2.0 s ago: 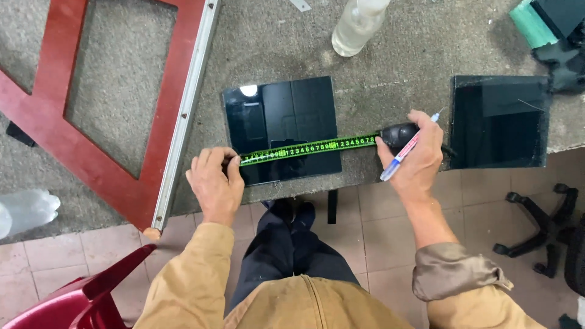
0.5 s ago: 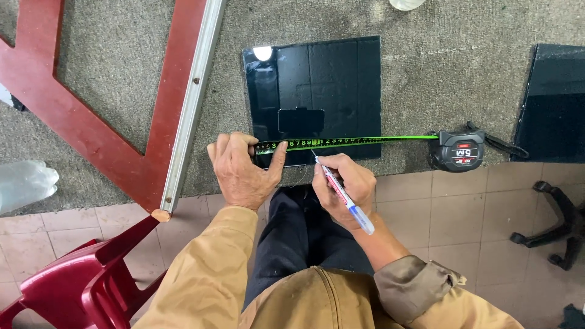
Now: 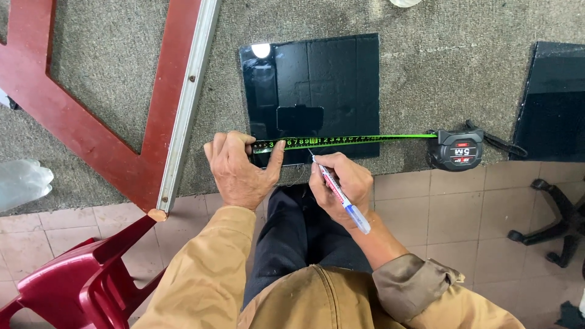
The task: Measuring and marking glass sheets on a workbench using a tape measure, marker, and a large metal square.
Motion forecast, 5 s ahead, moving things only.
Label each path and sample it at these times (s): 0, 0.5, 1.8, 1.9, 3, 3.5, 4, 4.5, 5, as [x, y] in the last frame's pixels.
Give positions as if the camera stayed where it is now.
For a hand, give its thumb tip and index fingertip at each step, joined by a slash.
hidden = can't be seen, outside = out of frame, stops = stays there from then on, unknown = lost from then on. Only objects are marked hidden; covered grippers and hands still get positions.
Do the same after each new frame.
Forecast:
black tape measure with green blade: [456, 150] [460, 150] [462, 149] [464, 151] [467, 155] [373, 240] [357, 242] [368, 253] [538, 157]
white marker with blue cap: [340, 193] [376, 204] [403, 197] [423, 214] [485, 153] [393, 250] [375, 253] [388, 267] outside
left hand: [282, 141]/[253, 145] [286, 141]/[254, 144] [286, 139]/[255, 142] [289, 140]/[257, 140] [267, 92]/[262, 91] [353, 47]/[351, 33] [350, 44]/[354, 31] [346, 34]/[354, 24] [225, 103]/[202, 74]
right hand: [316, 163]/[315, 163] [351, 168]/[349, 168] [377, 163]/[377, 165] [400, 171]/[398, 166] [444, 172]/[466, 130] [357, 254]/[383, 215] [333, 254]/[369, 222] [349, 262]/[374, 233] [529, 186]/[537, 142]

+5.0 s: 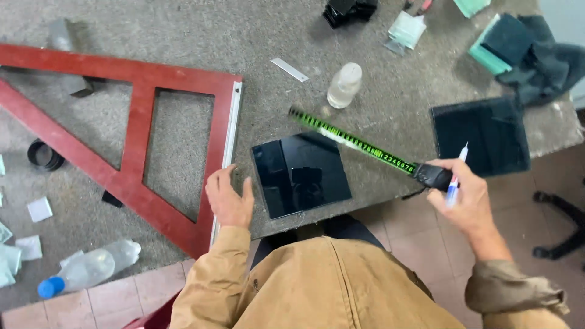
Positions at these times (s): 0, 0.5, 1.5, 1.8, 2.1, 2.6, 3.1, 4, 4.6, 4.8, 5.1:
black tape measure with green blade: [433, 176] [452, 119] [434, 98] [444, 109] [443, 146] [396, 162] [387, 160] [394, 162] stops
white marker with blue cap: [457, 175] [473, 106] [447, 82] [473, 95] [470, 134] [411, 150] [401, 148] [433, 168] [372, 206] [365, 204] [344, 214]
left hand: [248, 179]/[234, 166] [236, 162]/[204, 153] [269, 170]/[254, 175] [270, 163]/[257, 173] [263, 186]/[253, 186] [285, 219]/[287, 228] [266, 202]/[260, 201] [285, 202]/[258, 198] [264, 203]/[257, 200] [264, 203]/[258, 200] [272, 202]/[258, 197]
right hand: [435, 194]/[430, 168] [464, 132]/[452, 114] [428, 110]/[428, 91] [439, 120]/[451, 99] [436, 159]/[447, 135] [390, 174]/[396, 153] [386, 173]/[389, 152] [412, 181]/[408, 160] [350, 194]/[349, 195] [343, 195]/[344, 192] [322, 203]/[321, 201]

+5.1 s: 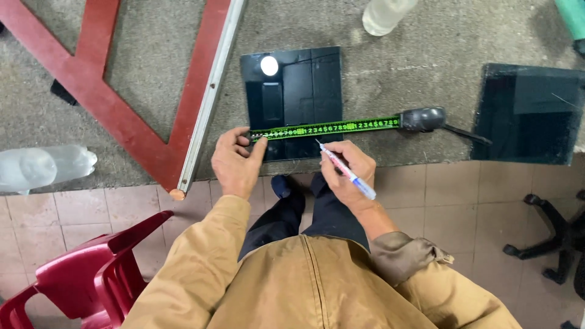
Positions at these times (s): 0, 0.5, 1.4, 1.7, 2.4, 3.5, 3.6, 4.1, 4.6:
black tape measure with green blade: [422, 120] [423, 120] [423, 120] [421, 118] [420, 63] [419, 57] stops
white marker with blue cap: [347, 171] [323, 170] [325, 169] [395, 161] [428, 72] [312, 113] [312, 113] [312, 112] [319, 112]
left hand: [263, 141]/[247, 130] [270, 142]/[247, 132] [270, 140]/[247, 132] [257, 135]/[246, 125] [245, 75]/[247, 77] [261, 74]/[242, 66] stops
right hand: [324, 153]/[324, 150] [303, 148]/[301, 147] [303, 148]/[302, 147] [379, 129]/[378, 118] [400, 68]/[432, 41] [295, 90]/[295, 88] [295, 89]/[295, 88] [294, 88]/[293, 87] [299, 90]/[299, 88]

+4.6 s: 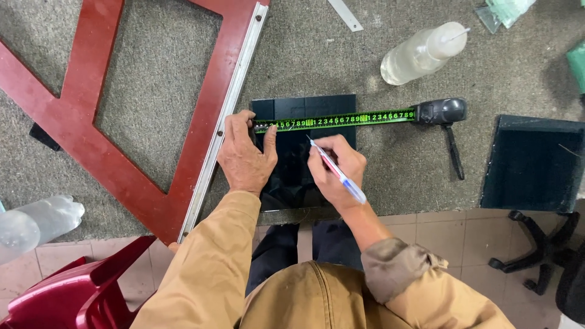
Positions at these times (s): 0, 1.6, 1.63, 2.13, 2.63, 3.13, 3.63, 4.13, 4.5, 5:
black tape measure with green blade: [441, 111] [457, 119] [457, 119] [457, 119] [457, 119] [457, 119] [457, 119] [457, 119] [457, 119] [420, 109]
white marker with blue cap: [337, 171] [408, 165] [424, 169] [483, 137] [488, 99] [451, 177] [445, 200] [436, 187] [489, 88] hidden
clear water bottle with blue cap: [37, 227] [37, 227] [37, 227] [37, 227] [37, 227] [37, 227] [37, 227] [37, 227] [37, 227] [8, 231]
left hand: [274, 125]/[254, 116] [428, 214]/[419, 228] [446, 217]/[434, 235] [519, 197]/[486, 216] [538, 231]/[498, 261] [392, 182]/[397, 191] [440, 206]/[434, 216] [420, 207]/[395, 177] [260, 224]/[231, 222] [49, 226]/outside
right hand: [316, 146]/[316, 145] [507, 189]/[505, 182] [513, 185]/[505, 174] [494, 144]/[470, 171] [464, 134]/[469, 135] [498, 202]/[485, 196] [488, 224]/[472, 211] [472, 207]/[461, 200] [506, 97]/[527, 72] [402, 118]/[410, 95]

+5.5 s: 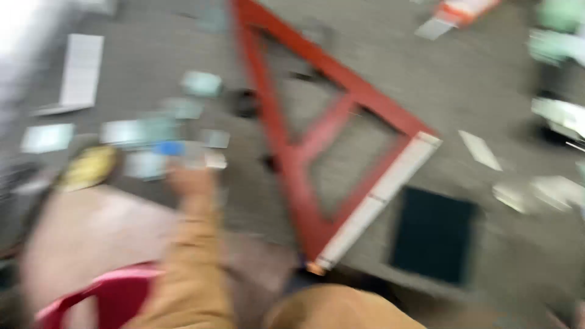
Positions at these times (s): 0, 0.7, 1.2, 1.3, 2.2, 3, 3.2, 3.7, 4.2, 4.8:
black tape measure with green blade: [528, 250] [545, 274] [555, 272] stops
large red triangular square: [324, 130] [324, 128] [320, 125] [318, 126] [342, 200] [351, 193] [353, 194] [355, 188] [355, 179] [358, 177]
clear water bottle with blue cap: [190, 155] [180, 145] stops
left hand: [201, 155]/[176, 152] [378, 217]/[357, 191] [384, 201]/[360, 191] [380, 205]/[356, 197] [294, 294]/[290, 273] [305, 284]/[305, 251] [317, 289]/[309, 251] [312, 279]/[313, 246] [322, 240]/[331, 232] [351, 273]/[352, 243]
right hand: [581, 310]/outside [556, 267]/[571, 270] [477, 280]/[482, 271] [470, 277]/[473, 267] [401, 308]/[406, 326] [414, 297]/[411, 311] [415, 295]/[409, 307] [418, 286]/[420, 308] [404, 282]/[408, 300] [417, 282]/[418, 298]

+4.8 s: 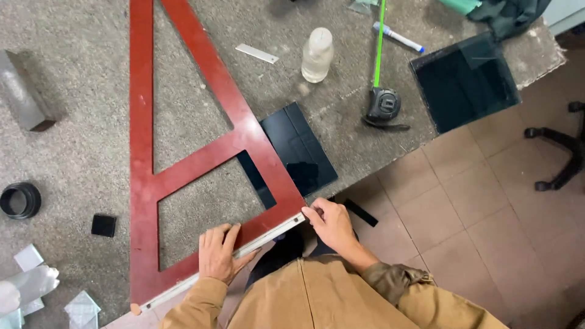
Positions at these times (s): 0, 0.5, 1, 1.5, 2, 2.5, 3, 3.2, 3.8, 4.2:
large red triangular square: [197, 165] [200, 163] [198, 157] [194, 152] stops
left hand: [256, 248]/[237, 225] [257, 247]/[239, 225] [253, 242]/[237, 219] [251, 238]/[233, 216] [281, 222]/[260, 201] [281, 222]/[260, 201] [285, 220]/[265, 200] [284, 219]/[264, 199] [293, 217]/[270, 172] [292, 218]/[271, 172]
right hand: [304, 209]/[316, 219] [306, 209]/[311, 217] [305, 205]/[309, 216] [301, 200]/[307, 211] stops

